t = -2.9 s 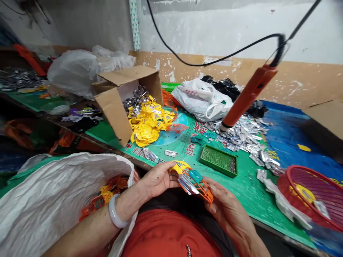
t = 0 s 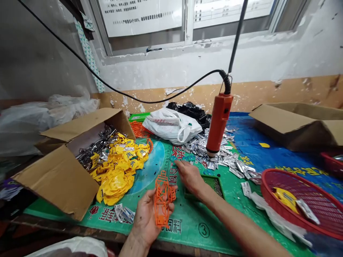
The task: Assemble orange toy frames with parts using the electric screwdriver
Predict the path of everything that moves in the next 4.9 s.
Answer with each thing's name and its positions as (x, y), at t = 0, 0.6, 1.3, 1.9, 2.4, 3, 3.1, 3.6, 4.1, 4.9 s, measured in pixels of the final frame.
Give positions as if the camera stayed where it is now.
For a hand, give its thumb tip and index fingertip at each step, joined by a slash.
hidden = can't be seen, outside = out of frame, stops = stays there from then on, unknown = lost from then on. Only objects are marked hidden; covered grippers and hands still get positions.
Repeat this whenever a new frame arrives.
orange plastic toy frame: (162, 200) (174, 219) (169, 204) (169, 204) (177, 208) (179, 212) (179, 213) (180, 212) (181, 212) (183, 216)
teal plastic toy canopy: hidden hidden (198, 218) (197, 216) (196, 214) (188, 214) (188, 214) (189, 213) (190, 213) (190, 217)
left hand: (160, 189)/(166, 185) (171, 195)/(170, 196) (163, 201)/(163, 197) (164, 201)/(163, 199) (177, 202)/(178, 203) (181, 207)/(184, 204) (183, 207)/(186, 203) (184, 207)/(186, 205) (185, 206)/(189, 204) (185, 208)/(188, 207)
right hand: (178, 171)/(175, 165) (207, 218)/(194, 213) (204, 225)/(199, 220) (194, 221)/(191, 213) (202, 223)/(194, 210) (189, 221)/(182, 207) (188, 219)/(182, 205) (189, 219)/(187, 205) (189, 218)/(188, 206) (190, 223)/(188, 210)

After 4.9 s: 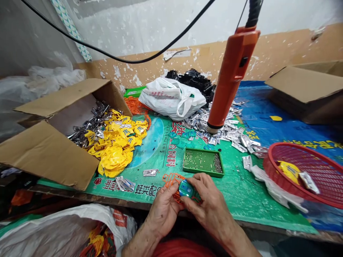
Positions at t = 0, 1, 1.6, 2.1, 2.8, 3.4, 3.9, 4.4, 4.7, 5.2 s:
orange plastic toy frame: (178, 188) (178, 186) (186, 192) (192, 190) stops
teal plastic toy canopy: (186, 188) (184, 189) (186, 189) (194, 188) (194, 188) (194, 188) (194, 187) (193, 187) stops
orange electric screwdriver: (232, 80) (232, 80) (217, 93) (244, 121) (244, 124) (245, 125) (255, 121) (238, 145) (233, 152) (230, 153)
left hand: (181, 181)/(184, 181) (189, 190)/(188, 180) (190, 189)/(188, 182) (195, 189)/(196, 183) (197, 188)/(196, 182) (196, 188)/(195, 182) (197, 187)/(196, 182) (198, 188)/(197, 181) (198, 188)/(197, 184) (198, 187)/(198, 184)
right hand: (185, 194)/(184, 182) (186, 200)/(183, 186) (198, 112)/(201, 97) (213, 137)/(218, 136) (213, 139)/(217, 139) (213, 140)/(217, 140) (216, 137)/(221, 138) (204, 155)/(214, 131) (199, 161)/(213, 131) (195, 165)/(207, 137)

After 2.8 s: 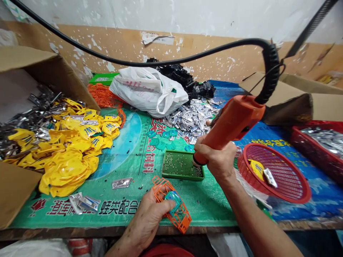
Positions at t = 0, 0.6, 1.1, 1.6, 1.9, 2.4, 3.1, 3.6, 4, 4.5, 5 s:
teal plastic toy canopy: (173, 201) (173, 201) (173, 200) (172, 200) (171, 199) (170, 199) (169, 199) (173, 199) (172, 199) (170, 198) (169, 196)
orange electric screwdriver: (228, 128) (229, 130) (239, 126) (228, 162) (220, 171) (217, 173) (234, 172) (243, 125) (235, 130) (233, 132) (255, 133)
left hand: (176, 202)/(176, 193) (176, 201)/(175, 193) (177, 200)/(175, 192) (178, 202)/(177, 192) (177, 202)/(177, 195) (178, 201)/(177, 196) (177, 202)/(179, 194) (175, 199)/(175, 194) (175, 198)/(174, 194) (174, 195)/(170, 191) (172, 193)/(168, 188)
right hand: (196, 145)/(199, 144) (195, 145)/(199, 146) (199, 142)/(204, 143) (186, 174)/(199, 140) (180, 182)/(197, 140) (174, 189)/(190, 146) (176, 195)/(181, 168) (198, 148)/(204, 148) (195, 149)/(201, 149) (195, 151)/(199, 151) (206, 152)/(215, 144)

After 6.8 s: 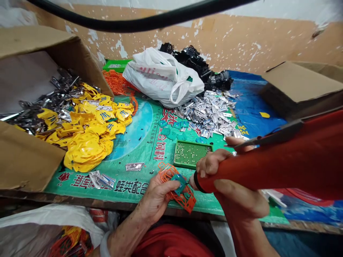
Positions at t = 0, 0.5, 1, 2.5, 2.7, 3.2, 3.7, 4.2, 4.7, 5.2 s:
orange plastic toy frame: (177, 188) (179, 184) (178, 184) (176, 184) (177, 184) (176, 183) (176, 184) (175, 185) (176, 192) (157, 197)
teal plastic toy canopy: (178, 183) (182, 182) (181, 181) (179, 179) (180, 179) (180, 179) (180, 179) (179, 180) (176, 188) (158, 187)
orange electric screwdriver: (276, 161) (287, 132) (262, 120) (262, 161) (264, 165) (263, 166) (267, 177) (274, 182) (259, 129) (294, 80)
left hand: (183, 182)/(180, 175) (183, 178)/(182, 175) (180, 175)/(180, 174) (178, 173)/(180, 172) (178, 174)/(181, 173) (178, 173)/(179, 172) (179, 173)/(181, 173) (179, 173)/(181, 175) (173, 180)/(177, 175) (154, 165)/(166, 172)
right hand: (218, 179)/(230, 140) (234, 142)/(255, 124) (205, 139)/(211, 140) (219, 177)/(234, 128) (217, 181)/(232, 132) (212, 182)/(226, 134) (202, 190)/(221, 148) (195, 195)/(201, 156) (228, 142)/(236, 130) (222, 146)/(281, 115)

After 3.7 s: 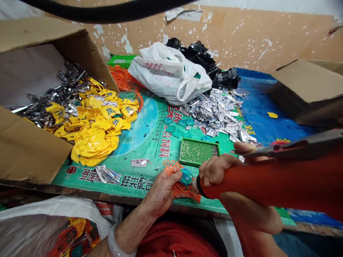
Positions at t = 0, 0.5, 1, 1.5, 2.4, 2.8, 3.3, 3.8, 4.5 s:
orange plastic toy frame: (182, 181) (181, 182) (182, 189) (163, 193) (152, 180) (151, 180) (158, 187) (168, 193) (180, 180)
teal plastic toy canopy: (185, 176) (185, 178) (183, 185) (165, 184) (156, 183) (156, 176) (166, 180) hidden hidden
orange electric screwdriver: (279, 178) (286, 184) (269, 129) (313, 78) (262, 77) stops
small silver toy side panel: hidden hidden hidden hidden hidden hidden (176, 180) (175, 187) (181, 196)
left hand: (185, 171)/(187, 171) (185, 171)/(187, 172) (180, 177)/(183, 173) (161, 162)/(172, 169) (147, 163)/(157, 164) (145, 157)/(154, 163) (150, 158)/(166, 165) (169, 175)/(179, 170) (173, 200)/(187, 187)
right hand: (214, 188)/(235, 147) (208, 193)/(213, 155) (238, 141)/(247, 130) (233, 146)/(305, 115) (170, 115)/(173, 109) (170, 116)/(173, 111) (169, 187)/(168, 169) (176, 182)/(173, 174) (187, 198)/(189, 193)

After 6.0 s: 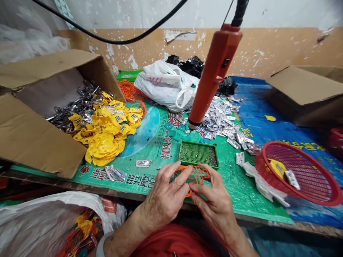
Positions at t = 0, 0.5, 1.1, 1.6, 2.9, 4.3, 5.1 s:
orange plastic toy frame: (192, 178) (189, 177) (187, 175) (187, 176) (187, 180) (188, 183) (185, 186)
teal plastic toy canopy: hidden (187, 174) (186, 173) (186, 174) (187, 177) (188, 180) (184, 185)
small silver toy side panel: hidden (185, 189) (184, 187) (184, 187) (185, 192) (189, 194) hidden
left hand: (181, 192)/(191, 188) (171, 188)/(177, 188) (175, 187)/(180, 190) (174, 188)/(182, 183) (174, 190)/(183, 193) (181, 194)/(190, 190) (178, 201)/(186, 199)
right hand: (192, 190)/(188, 188) (195, 190)/(192, 187) (192, 189)/(191, 186) (193, 191)/(193, 186) (194, 192)/(190, 190) (195, 195)/(192, 200) (187, 199)/(186, 197)

